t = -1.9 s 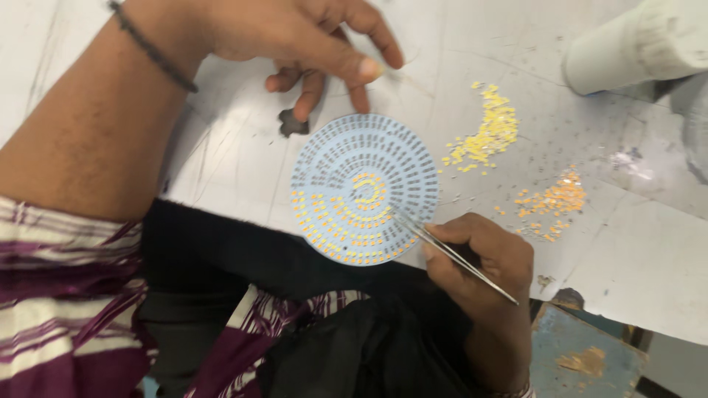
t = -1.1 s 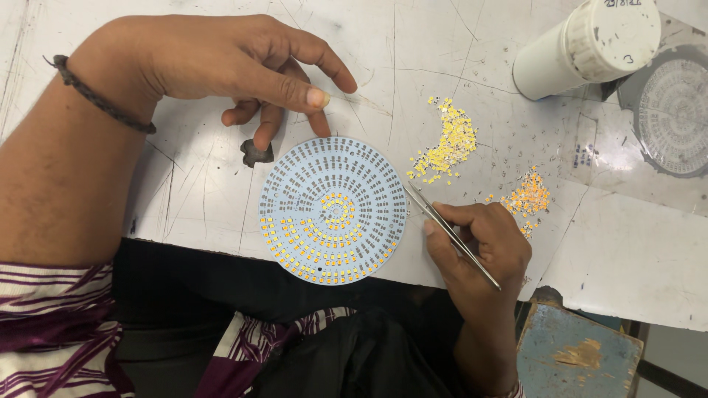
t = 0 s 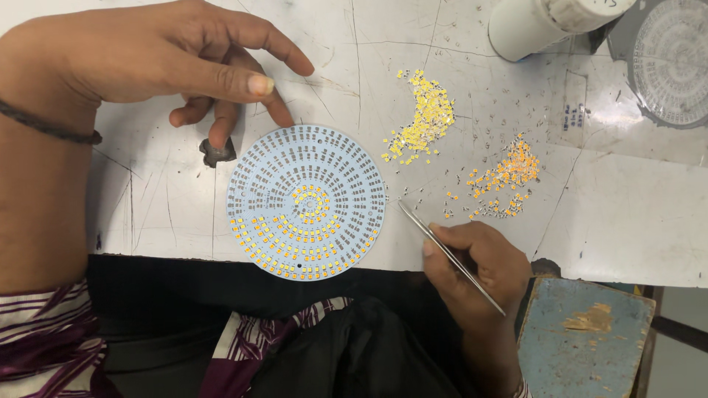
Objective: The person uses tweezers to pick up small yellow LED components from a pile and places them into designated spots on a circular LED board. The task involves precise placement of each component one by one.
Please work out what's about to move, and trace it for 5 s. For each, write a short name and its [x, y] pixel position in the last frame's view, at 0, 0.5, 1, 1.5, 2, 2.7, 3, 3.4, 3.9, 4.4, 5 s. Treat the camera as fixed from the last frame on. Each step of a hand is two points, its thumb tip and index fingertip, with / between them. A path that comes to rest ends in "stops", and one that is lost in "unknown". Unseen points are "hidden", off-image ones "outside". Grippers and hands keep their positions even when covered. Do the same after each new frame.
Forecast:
metal tweezers: [451, 258] [455, 257] [458, 261] [454, 258] [429, 259] [413, 243] [472, 251] [470, 248] [466, 246] [459, 246] [414, 236]
tiny yellow LED chip: hidden hidden [398, 203] [401, 203] [359, 220] [334, 216] hidden hidden hidden hidden hidden
tiny yellow LED chip: hidden hidden hidden hidden hidden hidden hidden hidden [405, 194] [400, 198] [338, 215]
left hand: [266, 87]/[301, 67] [269, 88]/[297, 68] [269, 87]/[293, 71] [268, 89]/[294, 71] [263, 103]/[299, 71] [260, 104]/[294, 72] [270, 102]/[299, 67] [266, 103]/[302, 75] [265, 104]/[303, 76] [267, 105]/[304, 76] [270, 116]/[302, 80]
right hand: [432, 240]/[441, 233] [433, 239]/[441, 229] [436, 241]/[445, 236] [432, 240]/[443, 231] [405, 250]/[407, 237] [392, 240]/[395, 222] [447, 230]/[456, 222] [445, 231]/[454, 220] [444, 232]/[453, 221] [438, 236]/[446, 222] [393, 241]/[388, 220]

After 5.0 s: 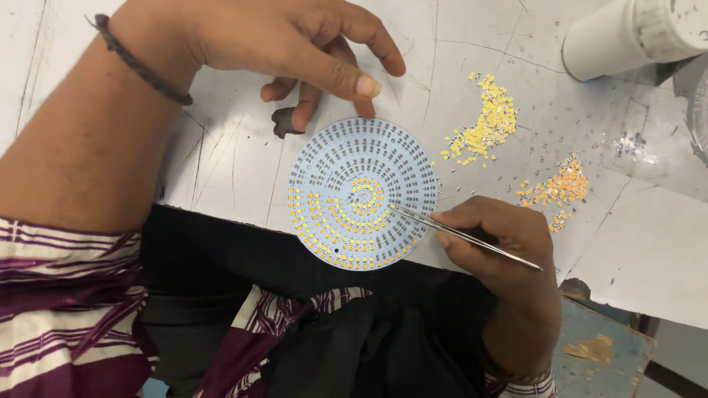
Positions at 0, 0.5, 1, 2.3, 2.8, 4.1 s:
metal tweezers: [467, 238] [466, 234] [537, 245] [516, 251] [557, 281] [510, 277]
right hand: [444, 240]/[443, 218] [443, 237]/[440, 217] [516, 223]/[525, 217] [499, 234]/[513, 226] [540, 255]/[550, 252] [492, 257]/[506, 251]

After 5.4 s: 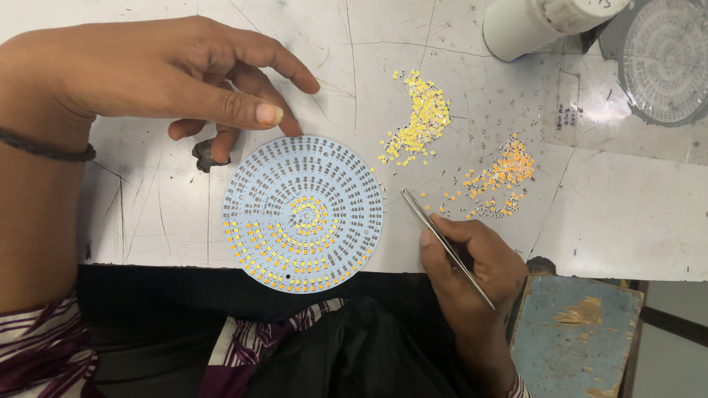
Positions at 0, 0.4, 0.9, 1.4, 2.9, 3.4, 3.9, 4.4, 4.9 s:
metal tweezers: [448, 249] [453, 256] [455, 252] [451, 251] [393, 309] [458, 293] [465, 253] [509, 275] [451, 268]
round LED board: [303, 214] [303, 214] [303, 214] [303, 214] [303, 214] [303, 214] [307, 203] [300, 201] [294, 191]
tiny yellow LED chip: hidden [399, 195] [399, 195] [402, 190] [335, 252] hidden hidden hidden hidden
left hand: [272, 119]/[304, 82] [270, 119]/[304, 84] [270, 120]/[306, 84] [270, 119]/[304, 85] [264, 118]/[287, 77] [279, 100]/[280, 83] unknown
right hand: [431, 233]/[441, 223] [431, 238]/[442, 227] [432, 234]/[441, 224] [431, 233]/[441, 221] [368, 287]/[379, 285] [442, 290]/[439, 277] [495, 277]/[476, 274] [497, 266]/[488, 260] [432, 252]/[442, 241]

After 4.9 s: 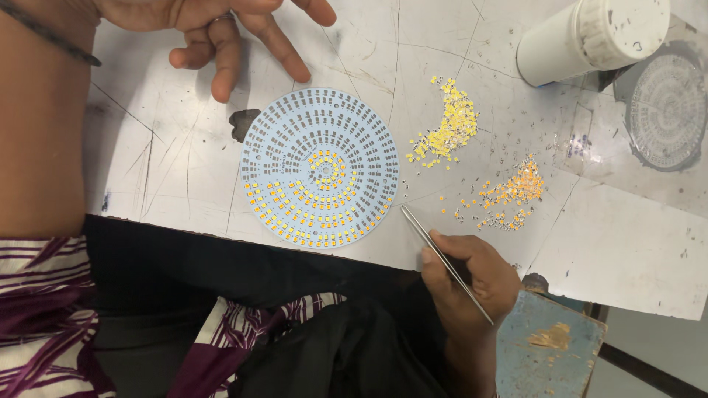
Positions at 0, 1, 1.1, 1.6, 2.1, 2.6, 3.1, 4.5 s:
metal tweezers: [448, 265] [446, 259] [445, 259] [466, 271] [456, 259] [453, 260] [425, 276] [445, 255]
tiny yellow LED chip: hidden hidden hidden [411, 204] [411, 202] [406, 203] [372, 221] hidden
right hand: [432, 249]/[443, 239] [426, 244]/[436, 232] [425, 244]/[434, 231] [448, 249]/[459, 240] [438, 242]/[449, 232] [435, 243]/[446, 233] [406, 258]/[416, 252] [429, 237]/[439, 228]

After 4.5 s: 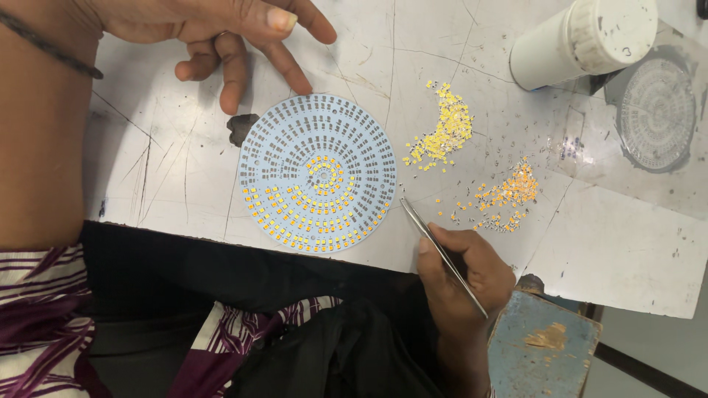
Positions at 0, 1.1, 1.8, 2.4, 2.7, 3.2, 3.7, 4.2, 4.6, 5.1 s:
metal tweezers: [445, 259] [456, 262] [446, 258] [428, 292] [406, 286] [448, 259] [456, 255] [456, 260] [458, 260] [447, 270]
tiny yellow LED chip: hidden [414, 202] [405, 200] [377, 232] [355, 227] hidden hidden hidden hidden hidden
left hand: [289, 35]/[311, 28] [283, 33]/[309, 25] [295, 35]/[320, 27] [300, 40]/[318, 31] [310, 46]/[322, 38] [295, 36]/[316, 25] [287, 33]/[314, 25] stops
right hand: [429, 241]/[439, 232] [439, 242]/[452, 234] [427, 240]/[440, 231] [406, 265]/[417, 262] [382, 267]/[395, 262] [426, 240]/[436, 236] [436, 232]/[446, 224] [439, 239]/[449, 233] [441, 240]/[453, 232] [429, 252]/[440, 242]

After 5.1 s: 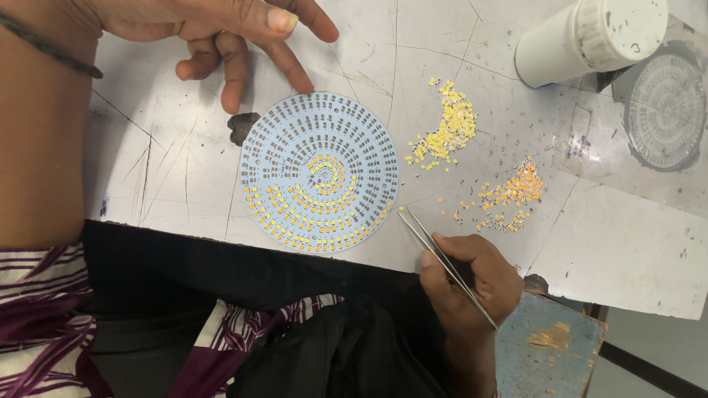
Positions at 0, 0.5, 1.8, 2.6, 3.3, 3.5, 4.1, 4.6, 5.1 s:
metal tweezers: [449, 269] [449, 266] [458, 246] [470, 249] [458, 237] [456, 238] [441, 250] [422, 251] [476, 229]
tiny yellow LED chip: hidden hidden hidden [416, 178] [412, 178] [410, 180] [381, 200] [361, 204] hidden
right hand: [431, 251]/[443, 241] [432, 248]/[442, 240] [431, 231]/[440, 222] [448, 227]/[459, 219] [439, 223]/[449, 212] [436, 223]/[447, 210] [419, 237]/[428, 223] [401, 240]/[404, 225] [457, 210]/[469, 203]

